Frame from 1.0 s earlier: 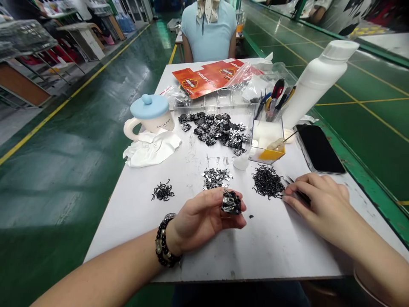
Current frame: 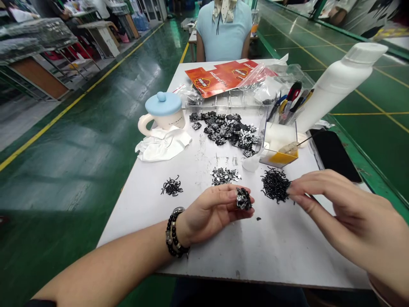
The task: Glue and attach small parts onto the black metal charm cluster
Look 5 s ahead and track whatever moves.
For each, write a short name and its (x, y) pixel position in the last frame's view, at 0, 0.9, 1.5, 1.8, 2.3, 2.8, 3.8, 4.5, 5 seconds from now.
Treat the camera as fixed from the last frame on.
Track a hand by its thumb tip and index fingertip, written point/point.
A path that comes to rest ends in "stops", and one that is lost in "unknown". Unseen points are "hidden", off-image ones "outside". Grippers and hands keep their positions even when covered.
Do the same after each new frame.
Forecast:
black metal charm cluster: (243, 199) (247, 201) (246, 199) (247, 199) (246, 199) (246, 198) (247, 199) (243, 193) (254, 205)
left hand: (238, 193)/(248, 193) (245, 199)/(247, 192) (245, 197)/(247, 190) (244, 198)/(247, 190) (245, 196)/(247, 190) (244, 195)/(245, 188) (245, 197)/(247, 191) (240, 191)/(246, 186) (243, 199)/(253, 187)
right hand: (298, 200)/(292, 197) (259, 208)/(257, 209) (254, 202)/(256, 208) (255, 201)/(256, 207) (258, 204)/(253, 202) (259, 204)/(255, 203) (262, 204)/(254, 201) (268, 206)/(262, 183) (261, 210)/(254, 198)

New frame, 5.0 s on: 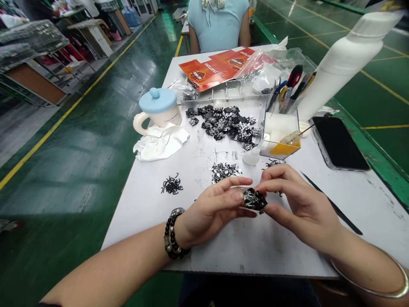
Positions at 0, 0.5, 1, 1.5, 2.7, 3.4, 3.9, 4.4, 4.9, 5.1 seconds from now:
black metal charm cluster: (254, 200) (252, 206) (250, 205) (251, 203) (247, 195) (249, 208) (250, 210) (251, 213) stops
small white glue bottle: (251, 156) (251, 156) (251, 156) (251, 156) (251, 156) (252, 156) (297, 158) (308, 190) stops
left hand: (243, 194)/(253, 181) (247, 210)/(261, 203) (247, 208)/(258, 200) (256, 219)/(255, 203) (247, 198)/(244, 191) (249, 211)/(247, 208) (248, 212)/(243, 208) (249, 215)/(248, 212) stops
right hand: (262, 204)/(255, 192) (258, 206)/(254, 201) (258, 203)/(253, 202) (257, 203)/(261, 208) (245, 206)/(248, 191) (252, 161)/(258, 159) (301, 152)/(295, 162) (296, 193)/(304, 192) (290, 195)/(298, 192) (292, 196)/(298, 194)

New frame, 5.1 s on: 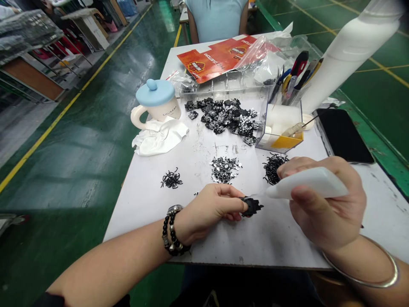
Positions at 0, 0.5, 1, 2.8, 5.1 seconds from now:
small white glue bottle: (310, 183) (319, 183) (307, 188) (251, 153) (251, 153)
thin black applicator stick: (305, 124) (305, 124) (305, 124) (292, 171) (287, 196)
right hand: (293, 189)/(300, 186) (312, 184)/(307, 181) (289, 194)/(293, 191) (311, 156)/(346, 144) (291, 193)/(326, 177)

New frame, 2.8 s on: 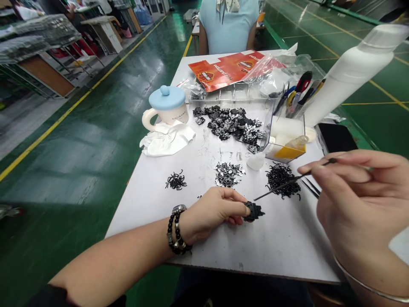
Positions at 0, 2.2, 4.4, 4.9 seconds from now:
thin black applicator stick: (295, 180) (291, 202) hidden (309, 138)
right hand: (313, 167)/(345, 158) (294, 200)/(328, 187) unknown

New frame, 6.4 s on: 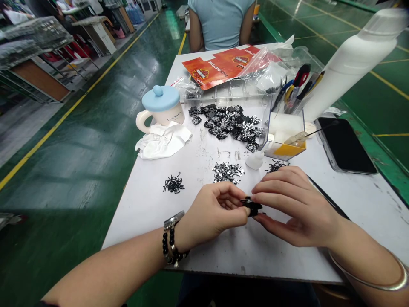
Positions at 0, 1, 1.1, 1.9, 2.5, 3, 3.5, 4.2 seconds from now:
black metal charm cluster: (252, 206) (260, 220) (259, 219) (257, 204) hidden hidden outside outside
black metal charm cluster: hidden hidden hidden hidden hidden hidden (217, 113) (210, 147)
left hand: (252, 213)/(248, 204) (251, 222)/(265, 216) (250, 222)/(265, 216) (256, 196)/(255, 213) (243, 182)/(242, 194) (230, 139)/(234, 127) (227, 116)/(225, 110) (206, 142)/(211, 134)
right hand: (259, 212)/(253, 201) (281, 235)/(266, 232) (281, 233)/(267, 231) (256, 206)/(256, 203) unknown

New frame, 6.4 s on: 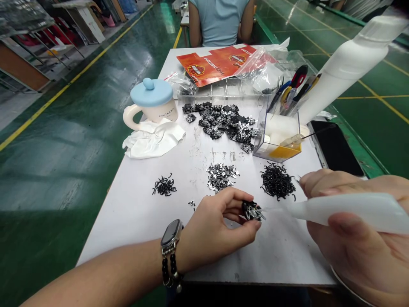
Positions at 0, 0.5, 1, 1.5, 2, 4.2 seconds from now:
black metal charm cluster: (252, 211) (251, 211) (252, 211) (253, 214) (283, 297) hidden
small white glue bottle: (348, 211) (345, 211) (348, 208) (284, 164) (250, 162) (250, 162)
left hand: (260, 227)/(254, 202) (260, 227)/(254, 204) (260, 226)/(254, 203) (262, 230)/(256, 206) outside/(296, 295) unknown
right hand: (329, 213)/(328, 205) (325, 214)/(326, 201) (325, 209)/(332, 202) (281, 165)/(298, 164) (246, 184)/(249, 182) unknown

